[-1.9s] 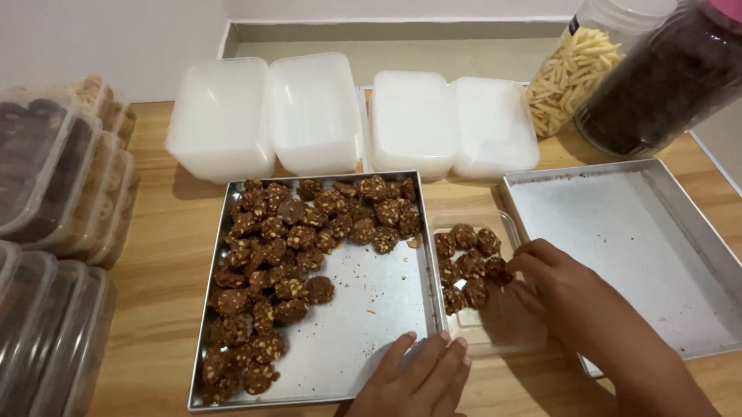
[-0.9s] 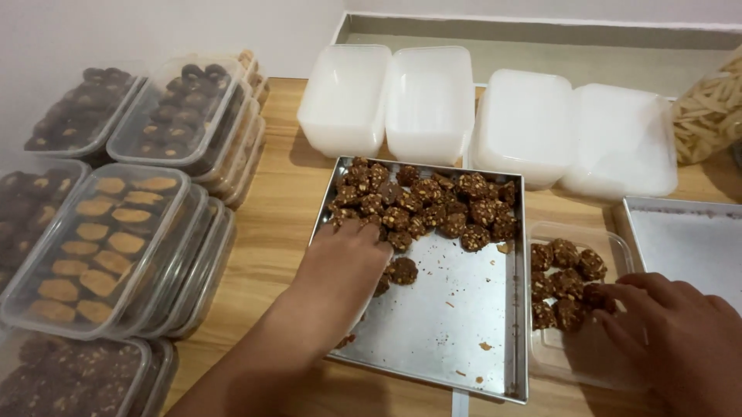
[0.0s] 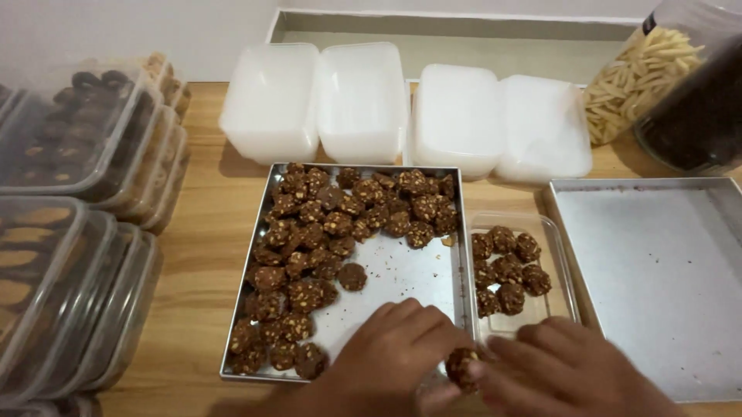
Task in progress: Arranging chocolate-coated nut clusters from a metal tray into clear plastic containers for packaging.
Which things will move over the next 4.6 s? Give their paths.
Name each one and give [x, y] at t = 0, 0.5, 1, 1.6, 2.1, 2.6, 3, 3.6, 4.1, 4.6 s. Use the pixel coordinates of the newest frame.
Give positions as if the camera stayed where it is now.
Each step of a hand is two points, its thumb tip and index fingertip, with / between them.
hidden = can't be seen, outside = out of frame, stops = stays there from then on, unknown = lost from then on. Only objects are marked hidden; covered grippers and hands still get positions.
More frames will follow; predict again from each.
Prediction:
chocolate nut cluster: [461, 366] [463, 374] [544, 298] [538, 305] [543, 304] [540, 302] [544, 308] hidden hidden hidden
chocolate nut cluster: [351, 277] [351, 277] [351, 277] [351, 277] [351, 277] [381, 283] [460, 331] [486, 336] [501, 339] [499, 340]
left hand: [461, 380]/[466, 345] [451, 354]/[477, 332] outside/[447, 374] [438, 381]/[421, 345] [342, 278]/[351, 269] [377, 302]/[375, 271] [459, 355]/[466, 314] [483, 387]/[483, 326] [469, 416]/[484, 354] [463, 408]/[479, 349]
right hand: [503, 389]/[485, 352] [483, 390]/[466, 361] [541, 323]/[547, 285] [539, 335]/[544, 291] [544, 323]/[548, 295] [537, 318]/[543, 301] [513, 317]/[526, 289] [521, 324]/[511, 291] [524, 348]/[491, 333] [520, 349]/[487, 342]

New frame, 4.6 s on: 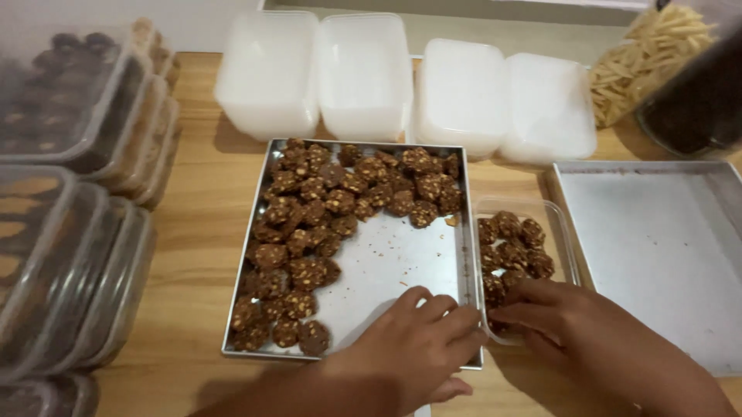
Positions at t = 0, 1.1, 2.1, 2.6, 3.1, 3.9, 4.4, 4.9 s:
chocolate nut cluster: hidden hidden [521, 299] [534, 304] [518, 317] stops
chocolate nut cluster: hidden hidden hidden hidden hidden hidden [384, 251] [527, 327]
left hand: [463, 386]/[480, 329] [317, 287]/[304, 279] [490, 379]/[494, 315] [473, 403]/[487, 343] [473, 406]/[487, 343] [271, 245]/[290, 244] [380, 267]/[388, 254] [494, 366]/[504, 324]
right hand: [519, 330]/[487, 323] [538, 292]/[530, 285] [511, 322]/[525, 278] [541, 328]/[526, 288] [539, 330]/[527, 317] [538, 307]/[534, 290] [533, 302]/[532, 285] [529, 349]/[516, 303]

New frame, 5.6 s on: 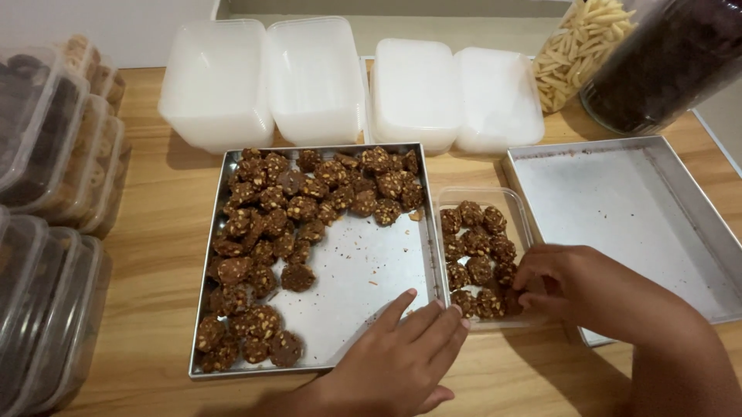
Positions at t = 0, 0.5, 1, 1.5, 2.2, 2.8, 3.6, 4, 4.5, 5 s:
chocolate nut cluster: [297, 277] [297, 277] hidden hidden [440, 311] [519, 274] [522, 302] stops
left hand: [446, 397]/[464, 326] [446, 393]/[464, 324] [297, 283]/[322, 266] [274, 276]/[305, 268] [431, 326]/[434, 316] [447, 390]/[457, 329] [441, 392]/[453, 330] [351, 275]/[342, 244] [299, 258]/[301, 234] [288, 250]/[297, 257]
right hand: [522, 302]/[516, 303] [521, 309]/[518, 305] [524, 283]/[518, 276] [527, 277]/[523, 277] [466, 342]/[454, 302] [531, 291]/[502, 263] [527, 312]/[523, 300] [530, 269]/[528, 255] [532, 264]/[527, 251] [533, 246]/[529, 243]

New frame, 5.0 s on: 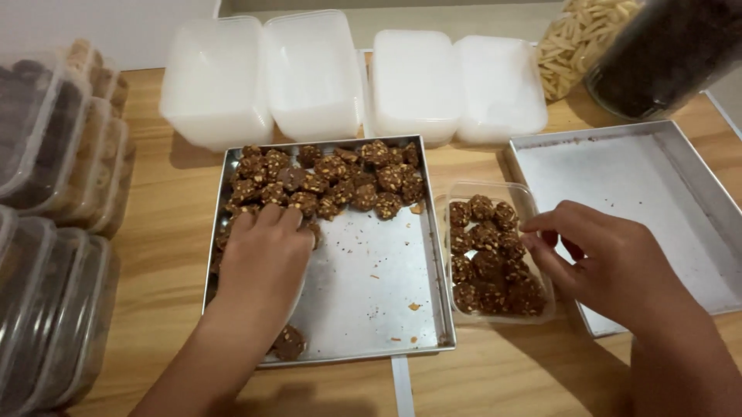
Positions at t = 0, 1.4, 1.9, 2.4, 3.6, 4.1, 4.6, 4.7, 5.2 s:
chocolate nut cluster: hidden [483, 284] [469, 297] stops
chocolate nut cluster: hidden hidden [330, 232] [332, 233] [499, 281] [502, 303] stops
chocolate nut cluster: hidden hidden hidden hidden [303, 251] [303, 251] [322, 255] [326, 256] [345, 260]
left hand: [287, 249]/[296, 255] [389, 267]/[381, 211] [334, 231]/[329, 202] [336, 254]/[323, 213] [461, 386]/[468, 324] [456, 391]/[463, 326] [376, 282]/[366, 261] [333, 264]/[324, 245] [347, 271]/[350, 265]
right hand: [532, 240]/[528, 237] [496, 292]/[475, 271] [484, 295]/[466, 283] [481, 291]/[471, 291] [507, 287]/[497, 272] [499, 305]/[498, 299] [499, 291]/[489, 279] [503, 281]/[493, 270] [536, 224]/[527, 223]

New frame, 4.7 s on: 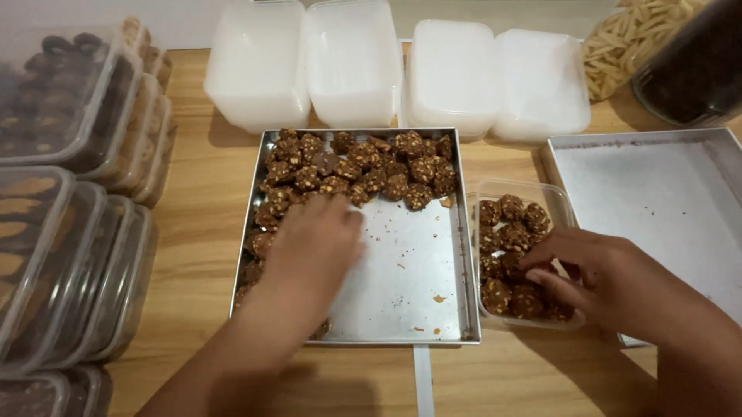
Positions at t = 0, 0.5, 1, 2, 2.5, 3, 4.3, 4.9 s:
chocolate nut cluster: [357, 240] [376, 245] [487, 305] [498, 263] stops
left hand: [361, 250]/[353, 230] [376, 257]/[379, 252] [485, 327]/[486, 289] [459, 360]/[446, 335] [399, 268]/[388, 261] [257, 209]/[259, 212] [469, 299]/[468, 262] [454, 307]/[446, 276]
right hand: [534, 279]/[523, 268] [577, 223]/[567, 221] [504, 326]/[482, 282] [506, 262]/[492, 250] [499, 274]/[490, 253] [504, 271]/[493, 242] [529, 281]/[531, 253] [534, 266]/[511, 255]

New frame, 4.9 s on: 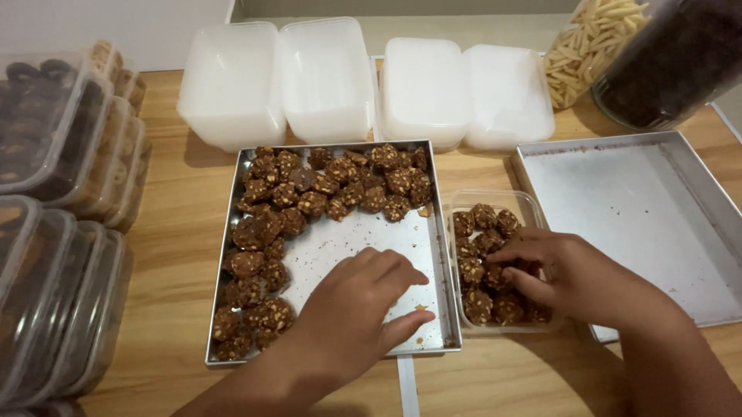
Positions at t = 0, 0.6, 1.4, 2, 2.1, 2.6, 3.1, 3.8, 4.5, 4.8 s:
chocolate nut cluster: hidden hidden hidden hidden hidden hidden hidden [289, 223] [488, 288] [527, 261]
left hand: [431, 317]/[422, 287] [446, 386]/[466, 322] [442, 385]/[467, 319] [443, 386]/[467, 320] [442, 386]/[467, 320] [442, 386]/[466, 322] [396, 309]/[388, 274] [294, 241]/[279, 210] [454, 354]/[445, 283] [434, 372]/[410, 335]
right hand: [508, 273]/[486, 263] [496, 269]/[480, 244] [479, 277]/[463, 261] [472, 285]/[460, 261] [472, 287]/[459, 263] [487, 272]/[466, 266] [498, 267]/[478, 257] [514, 248]/[497, 237] [503, 299]/[496, 282] [536, 255]/[523, 248]

